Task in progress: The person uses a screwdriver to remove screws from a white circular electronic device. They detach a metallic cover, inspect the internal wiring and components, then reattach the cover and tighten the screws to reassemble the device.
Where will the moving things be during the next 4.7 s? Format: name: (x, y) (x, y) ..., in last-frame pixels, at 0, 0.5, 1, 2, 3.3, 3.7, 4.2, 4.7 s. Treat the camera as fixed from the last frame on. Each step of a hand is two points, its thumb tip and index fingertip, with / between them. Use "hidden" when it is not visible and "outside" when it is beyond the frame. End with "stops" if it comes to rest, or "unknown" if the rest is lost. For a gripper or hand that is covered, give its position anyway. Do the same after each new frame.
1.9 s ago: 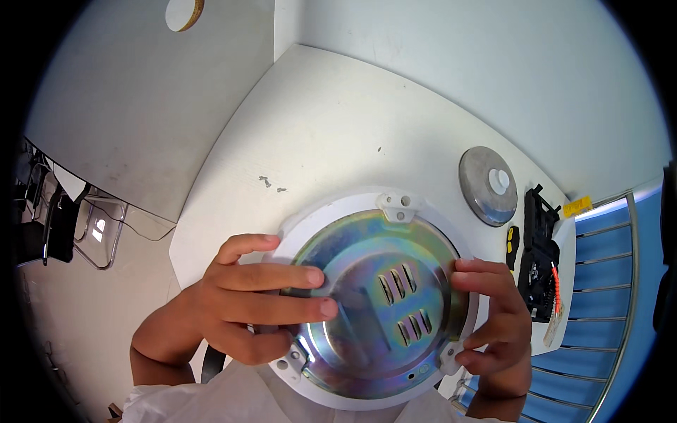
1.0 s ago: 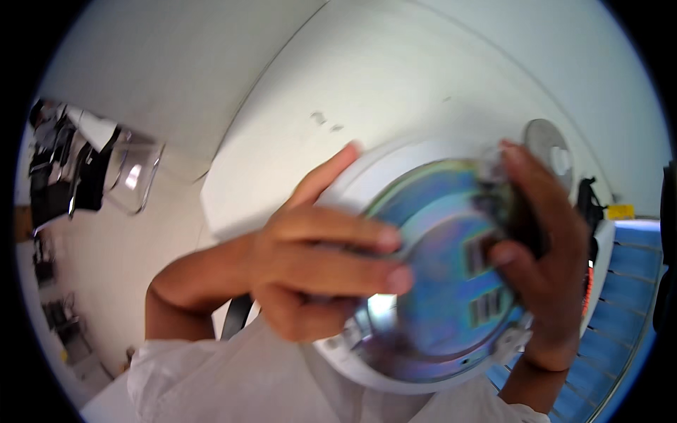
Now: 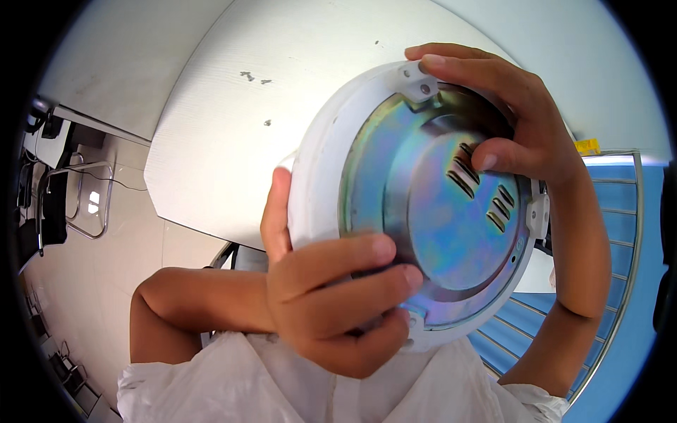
white rice cooker body: (407, 206) (411, 209) (408, 212) (402, 215) (402, 214) (392, 206) (433, 215) (394, 156)
iridescent metal base cover: (439, 206) (442, 212) (460, 231) (461, 248) (409, 213) (406, 233) hidden (502, 84)
left hand: (388, 296)/(390, 323) (384, 307)/(389, 329) (425, 348)/(429, 345) (442, 353)/(441, 344) (447, 364)/(455, 345) (425, 349)/(441, 345) (385, 342)/(400, 317) (287, 256)/(309, 212)
right hand: (479, 185)/(425, 67) (472, 193)/(422, 85) (462, 212)/(418, 127) (420, 180)/(402, 143) (441, 162)/(439, 132) (440, 151)/(410, 118) unknown

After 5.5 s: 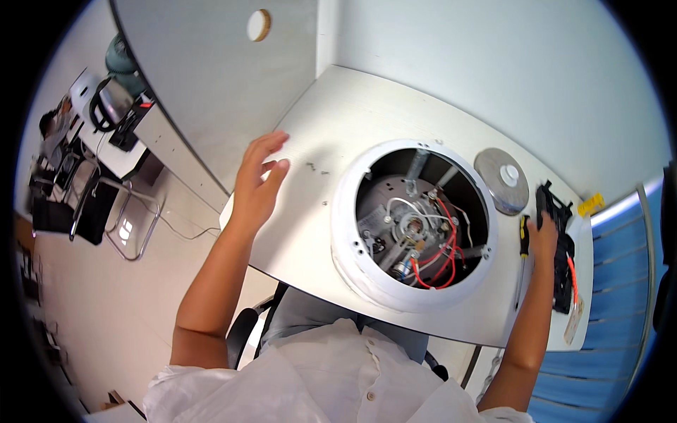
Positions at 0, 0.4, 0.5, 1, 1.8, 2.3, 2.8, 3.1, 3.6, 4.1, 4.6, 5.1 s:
white rice cooker body: (413, 224) (413, 224) (413, 224) (413, 224) (413, 224) (413, 224) (413, 224) (416, 227) (420, 245) (420, 246) (421, 253) (425, 252)
black and yellow screwdriver: (524, 252) (527, 231) (529, 231) (573, 236) (578, 285) (550, 284) (558, 280) (590, 295) (594, 293) (590, 301) (595, 303) (586, 323)
small silver screw: (325, 203) (325, 203) (325, 204) (264, 158) hidden hidden hidden hidden (334, 184) stops
left hand: (295, 168)/(294, 139) (317, 199)/(321, 191) (320, 205)/(324, 197) (268, 161)/(270, 159) (309, 181)/(316, 175) (314, 156)/(321, 149) (347, 271)/(356, 213) (366, 299)/(370, 238) (395, 336)/(393, 291) (392, 328)/(381, 299) (404, 340)/(397, 313) (408, 344)/(407, 313)
right hand: (529, 220)/(542, 210) (523, 234)/(536, 223) (525, 234)/(537, 223) (573, 231)/(583, 224) (602, 297)/(606, 281) (573, 290)/(576, 274) (588, 280)/(585, 261) (623, 285)/(621, 247) (631, 278)/(630, 230) (624, 289)/(624, 246) (635, 283)/(635, 240) (642, 304)/(646, 244)

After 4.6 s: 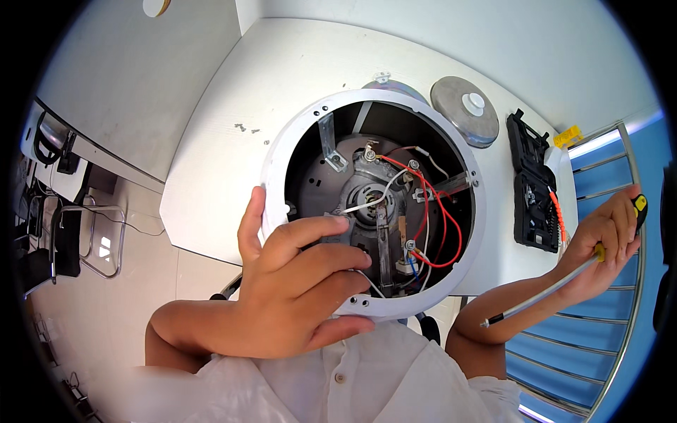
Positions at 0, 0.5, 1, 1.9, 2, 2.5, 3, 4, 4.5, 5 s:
white rice cooker body: (372, 205) (377, 204) (377, 203) (352, 210) (353, 211) (360, 210) (379, 211) stops
black and yellow screwdriver: (597, 255) (592, 285) (573, 252) (463, 143) (457, 146) (515, 130) hidden (574, 326) (573, 342) (571, 363)
left hand: (364, 319)/(349, 287) (372, 322)/(360, 286) (364, 320)/(351, 288) (286, 311)/(279, 266) (287, 310)/(281, 267) (300, 316)/(288, 272) (360, 325)/(343, 291) (349, 324)/(351, 288) (356, 329)/(341, 286) (360, 327)/(347, 283)
right hand: (641, 235)/(638, 183) (655, 268)/(660, 194) (617, 235)/(613, 192) (462, 151)/(465, 135) (457, 155)/(459, 134) (514, 142)/(522, 116) unknown

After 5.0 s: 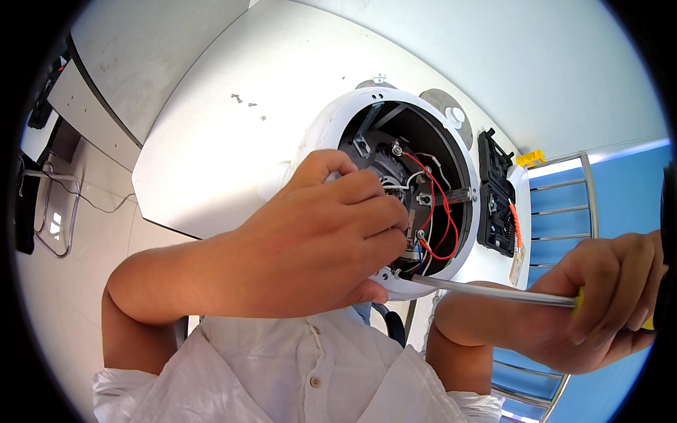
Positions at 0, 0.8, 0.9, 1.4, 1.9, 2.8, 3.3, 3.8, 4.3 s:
white rice cooker body: (391, 195) (390, 195) (390, 195) (389, 190) (391, 190) (394, 193) (394, 196) (394, 197) (398, 215)
black and yellow screwdriver: (571, 302) (560, 307) (560, 308) (554, 333) (559, 326) (562, 317) (560, 319) (558, 350) (549, 291)
left hand: (382, 303)/(370, 259) (388, 302)/(370, 260) (388, 301)/(370, 259) (376, 295)/(375, 259) (373, 293)/(381, 253) (369, 290)/(378, 242) (372, 290)/(365, 249) (370, 288)/(361, 252) (397, 298)/(409, 236)

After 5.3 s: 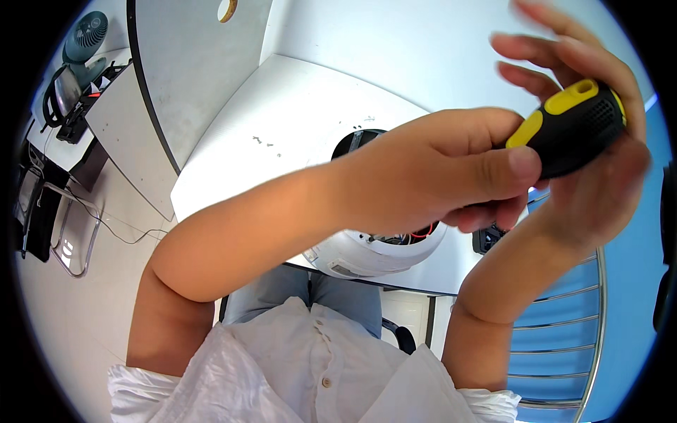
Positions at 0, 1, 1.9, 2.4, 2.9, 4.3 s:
black and yellow screwdriver: (534, 146) (485, 173) (511, 162) (497, 152) (483, 164) (483, 159)
left hand: (552, 170)/(532, 202) (505, 161)/(483, 176) (495, 163)/(476, 197) (493, 179)/(479, 199) (475, 183)/(453, 173) (332, 255)/(334, 206)
right hand: (655, 154)/(580, 35) (620, 86)/(572, 47) unknown

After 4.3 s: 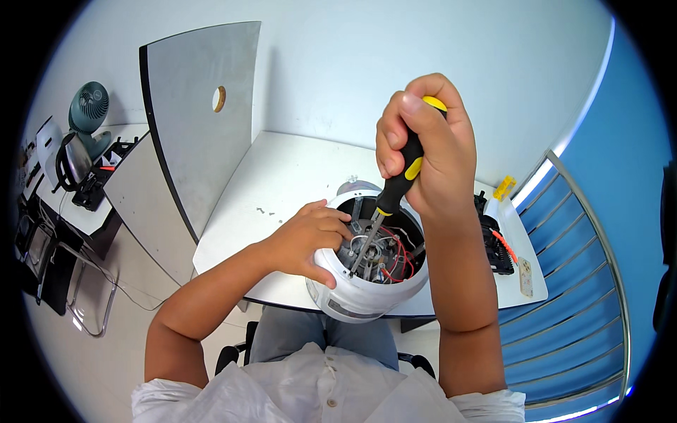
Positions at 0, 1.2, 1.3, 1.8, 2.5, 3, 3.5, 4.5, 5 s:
white rice cooker body: (368, 254) (372, 240) (369, 237) stops
black and yellow screwdriver: (389, 197) (501, 168) (488, 200) (432, 343) (470, 301) (466, 304) (464, 309) (468, 293) (506, 297)
small silver screw: (280, 222) (280, 222) (280, 222) (280, 222) (284, 218) (338, 295) (347, 303) (354, 289) (406, 293)
left hand: (332, 291)/(328, 254) (365, 278)/(344, 244) (369, 277)/(346, 246) (286, 228)/(283, 209) (285, 220)/(281, 221) (336, 289)/(338, 296) (351, 299)/(344, 301) (338, 278)/(347, 285) (342, 277)/(337, 241)
right hand: (402, 94)/(406, 100) (567, 78)/(536, 64) (535, 114)/(493, 104) (336, 381)/(335, 360) (510, 323)/(518, 301) (564, 298)/(554, 290) (563, 305)/(555, 293) (556, 286)/(548, 276) (573, 292)/(566, 286)

